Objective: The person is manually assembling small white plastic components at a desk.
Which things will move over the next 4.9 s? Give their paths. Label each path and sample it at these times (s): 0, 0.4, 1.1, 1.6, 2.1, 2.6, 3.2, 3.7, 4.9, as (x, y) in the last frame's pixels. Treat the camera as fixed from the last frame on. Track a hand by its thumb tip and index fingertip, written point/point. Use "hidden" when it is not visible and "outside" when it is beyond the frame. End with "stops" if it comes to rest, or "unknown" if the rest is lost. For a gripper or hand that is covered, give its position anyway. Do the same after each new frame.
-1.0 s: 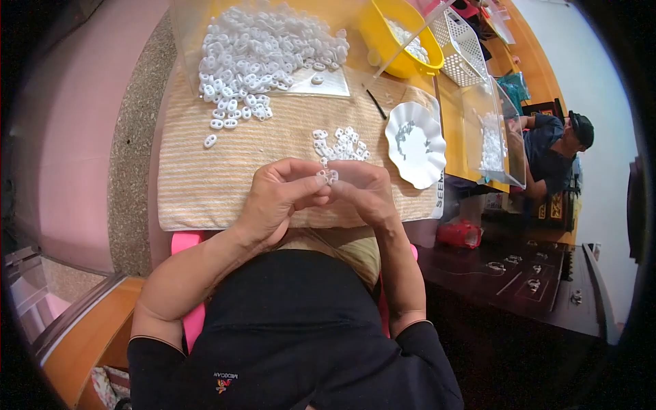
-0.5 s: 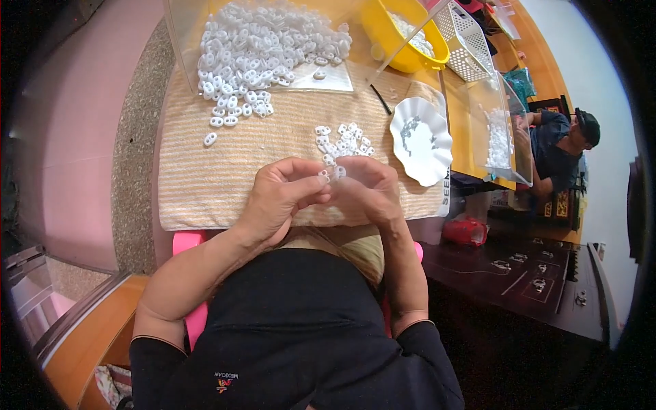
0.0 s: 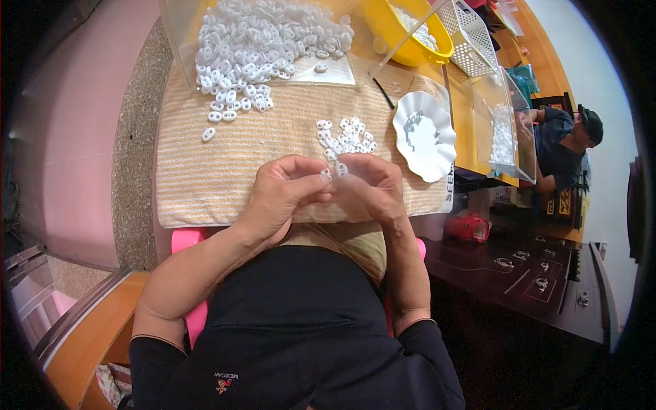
small white plastic insert piece: (326, 175) (326, 176) (329, 177) (336, 178) (341, 181) (340, 187) (340, 188) (344, 185) (393, 101)
white oval two-hole plastic shell: (341, 169) (339, 173) (337, 177) (341, 177) (344, 181) (342, 187) (341, 188) (346, 185) (393, 101)
left hand: (324, 177)/(326, 168) (325, 178)/(327, 172) (327, 181)/(328, 173) (327, 176)/(329, 172) (332, 180)/(333, 175) (333, 185)/(332, 181) (334, 187)/(329, 187) (333, 187)/(330, 185) (331, 180)/(330, 179)
right hand: (344, 179)/(339, 158) (343, 182)/(336, 164) (339, 187)/(333, 167) (342, 184)/(336, 165) (342, 190)/(336, 169) (340, 195)/(336, 175) (339, 197)/(334, 181) (344, 190)/(342, 182) (381, 101)/(380, 93)

